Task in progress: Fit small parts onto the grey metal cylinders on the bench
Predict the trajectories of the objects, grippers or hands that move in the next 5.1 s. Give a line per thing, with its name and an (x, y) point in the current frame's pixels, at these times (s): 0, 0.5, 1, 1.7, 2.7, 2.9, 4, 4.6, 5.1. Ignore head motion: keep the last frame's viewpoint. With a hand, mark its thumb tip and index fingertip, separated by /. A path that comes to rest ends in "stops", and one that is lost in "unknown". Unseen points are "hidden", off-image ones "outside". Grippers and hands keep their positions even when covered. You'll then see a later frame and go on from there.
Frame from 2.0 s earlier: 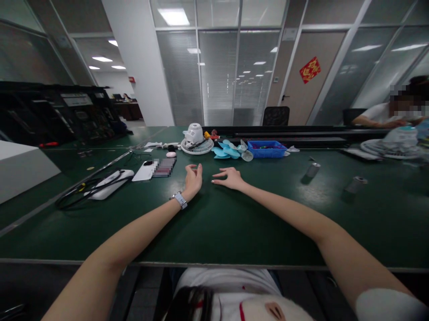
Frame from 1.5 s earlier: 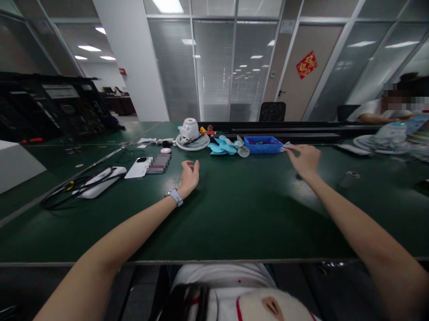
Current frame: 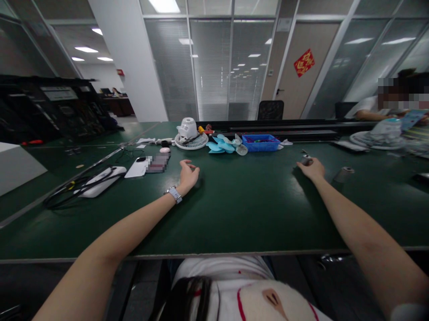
grey metal cylinder: (308, 163) (308, 162) (272, 158) (224, 172) (312, 161) (315, 163) (309, 165) (309, 165) (312, 162)
small dark metal part: hidden hidden hidden (221, 168) (211, 177) (211, 177) hidden hidden hidden
left hand: (197, 169)/(190, 162) (197, 170)/(190, 162) (200, 167)/(193, 161) (219, 167)/(221, 166) (206, 169)/(207, 169) (206, 169)/(206, 171) (202, 167)/(201, 168) stops
right hand: (298, 163)/(306, 160) (298, 162)/(306, 160) (265, 159)/(270, 156) (216, 178)/(219, 171) (302, 158)/(310, 157) (307, 162)/(318, 163) unknown

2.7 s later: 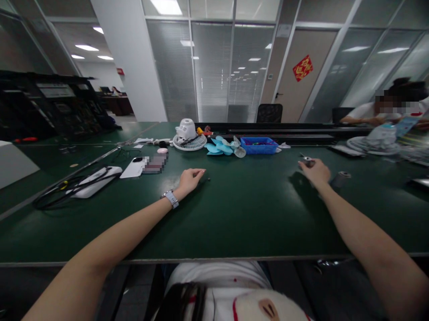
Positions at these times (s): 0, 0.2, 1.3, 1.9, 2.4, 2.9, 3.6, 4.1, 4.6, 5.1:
grey metal cylinder: (309, 165) (312, 167) (306, 169) (306, 169) (309, 166) (310, 167) (312, 167) (275, 160) (218, 175) (215, 175)
small dark metal part: (208, 179) (208, 179) hidden hidden hidden hidden (314, 162) (267, 166) (216, 171) (211, 175)
left hand: (203, 171)/(204, 171) (203, 171)/(204, 173) (200, 169)/(198, 169) (200, 169)/(199, 169) (200, 169)/(198, 169) (200, 172)/(197, 167) (200, 172)/(198, 168) (201, 171)/(198, 168) (213, 170)/(212, 165) (207, 174)/(202, 166)
right hand: (299, 162)/(308, 161) (304, 166)/(315, 167) unknown

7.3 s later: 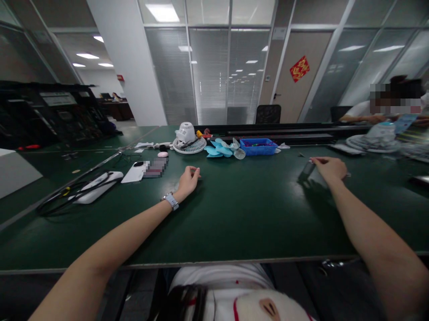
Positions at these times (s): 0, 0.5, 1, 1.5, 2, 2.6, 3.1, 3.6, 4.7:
grey metal cylinder: (308, 169) (308, 169) (308, 169) (308, 169) (313, 166) (312, 166) (282, 162) (221, 178) (308, 161)
left hand: (199, 169)/(197, 170) (200, 169)/(198, 170) (200, 170)/(198, 170) (200, 170)/(198, 170) (200, 171)/(198, 170) (200, 172)/(198, 170) (203, 172)/(201, 169) (219, 173)/(215, 164) (211, 183)/(210, 176)
right hand: (312, 160)/(317, 159) (311, 158)/(316, 159) (313, 158)/(316, 159) (313, 159)/(315, 161) (305, 166)/(315, 163) (306, 167)/(310, 166) (274, 163)/(280, 162) (213, 183)/(214, 179) (298, 161)/(305, 162)

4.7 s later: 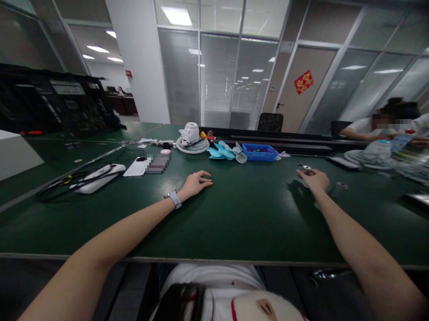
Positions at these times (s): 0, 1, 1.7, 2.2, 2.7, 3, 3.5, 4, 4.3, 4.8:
grey metal cylinder: (306, 171) (299, 176) (299, 176) (299, 176) (299, 175) (301, 173) (304, 174) (303, 174) (304, 174) (282, 171)
left hand: (211, 184)/(211, 177) (199, 166)/(199, 168) (201, 167)/(200, 169) (202, 168)/(200, 169) (203, 169)/(200, 170) (203, 169)/(201, 170) (203, 169)/(201, 170) (203, 169)/(200, 170) (203, 169)/(200, 170) (207, 172)/(204, 170)
right hand: (297, 170)/(304, 172) (214, 182)/(209, 182) (305, 168)/(301, 166) (305, 167)/(303, 165) (291, 177)/(299, 168) (295, 175)/(304, 165) (295, 176)/(310, 169) (296, 176)/(308, 169) (295, 175)/(308, 170) (274, 171)/(278, 170)

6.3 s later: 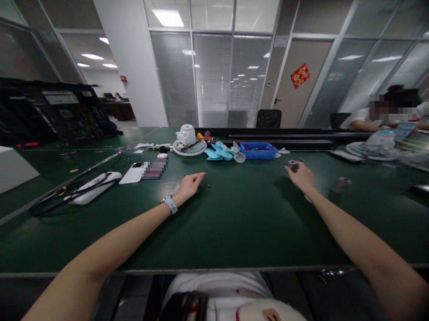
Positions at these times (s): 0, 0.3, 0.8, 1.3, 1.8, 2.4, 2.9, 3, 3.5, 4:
grey metal cylinder: (294, 167) (294, 171) (294, 171) (294, 171) (294, 171) (298, 169) (298, 169) (298, 169) (298, 169) (263, 165)
left hand: (203, 174)/(205, 175) (201, 172)/(201, 174) (201, 171)/(200, 174) (201, 172)/(199, 175) (201, 173)/(200, 175) (196, 171)/(196, 172) (197, 172)/(198, 173) (197, 173)/(198, 173) (197, 172)/(197, 173) (202, 173)/(201, 173)
right hand: (285, 166)/(292, 164) (283, 168)/(296, 160) (207, 187)/(207, 185) (295, 159)/(297, 158) (298, 162)/(299, 163) (290, 171)/(296, 169) (290, 170)/(295, 169) (290, 170)/(295, 169) (290, 170)/(295, 169) (258, 169)/(261, 164)

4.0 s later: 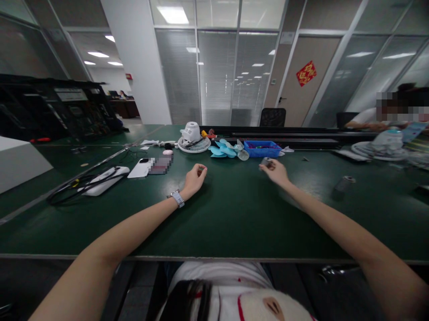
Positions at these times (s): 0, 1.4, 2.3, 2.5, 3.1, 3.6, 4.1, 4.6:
grey metal cylinder: (267, 163) (295, 163) (304, 170) stops
small dark metal part: (212, 181) (212, 181) (212, 181) (216, 182) (307, 161) hidden hidden hidden
left hand: (207, 169)/(206, 170) (214, 178)/(212, 172) (205, 171)/(205, 171) stops
right hand: (261, 167)/(265, 162) (284, 162)/(292, 159) (212, 190)/(207, 185) (222, 183)/(215, 183) (311, 163)/(309, 159) (309, 163)/(308, 159) (309, 164)/(309, 162) (296, 171)/(307, 163)

